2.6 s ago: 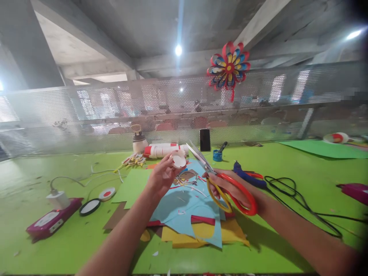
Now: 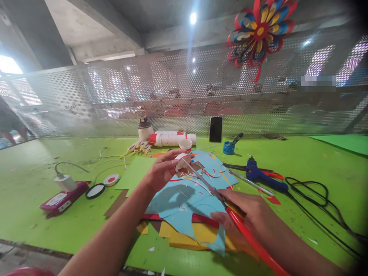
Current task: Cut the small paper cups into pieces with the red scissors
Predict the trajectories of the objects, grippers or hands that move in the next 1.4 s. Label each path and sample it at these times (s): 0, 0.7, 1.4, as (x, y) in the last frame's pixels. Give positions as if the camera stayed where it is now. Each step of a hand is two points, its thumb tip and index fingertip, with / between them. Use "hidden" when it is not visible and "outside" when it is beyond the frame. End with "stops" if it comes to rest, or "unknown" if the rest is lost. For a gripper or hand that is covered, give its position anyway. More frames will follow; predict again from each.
right hand: (214, 215)/(218, 215) (215, 209)/(223, 218) (217, 204)/(236, 225)

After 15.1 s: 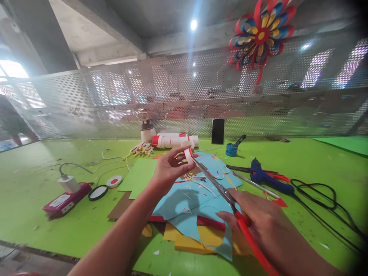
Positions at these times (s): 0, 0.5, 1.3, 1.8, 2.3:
right hand: (223, 212)/(222, 200) (222, 208)/(223, 202) (224, 208)/(225, 207) (223, 208)/(222, 200) (221, 208)/(218, 207)

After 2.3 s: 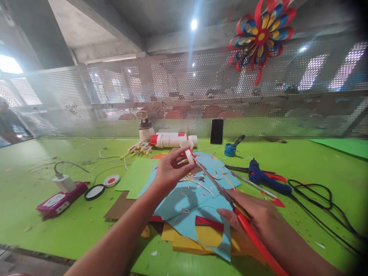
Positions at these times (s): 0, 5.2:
small white paper cup base: (190, 156) (182, 167)
left hand: (198, 166)/(193, 148) (178, 155)/(190, 171)

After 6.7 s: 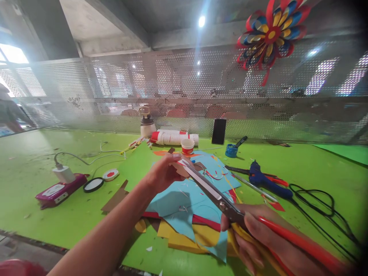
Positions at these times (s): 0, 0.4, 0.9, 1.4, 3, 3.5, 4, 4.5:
red and yellow scissors: (230, 212) (231, 212) (232, 210) (238, 189) hidden hidden (233, 207) (234, 209)
small white paper cup base: (182, 166) (182, 166) (183, 164) (188, 154) stops
left hand: (182, 155)/(190, 168) (181, 155)/(190, 168) (182, 153)/(191, 164) (186, 154)/(193, 150) stops
right hand: (240, 215)/(219, 233) (242, 217)/(222, 232) (239, 212)/(223, 234) (234, 206)/(225, 198) unknown

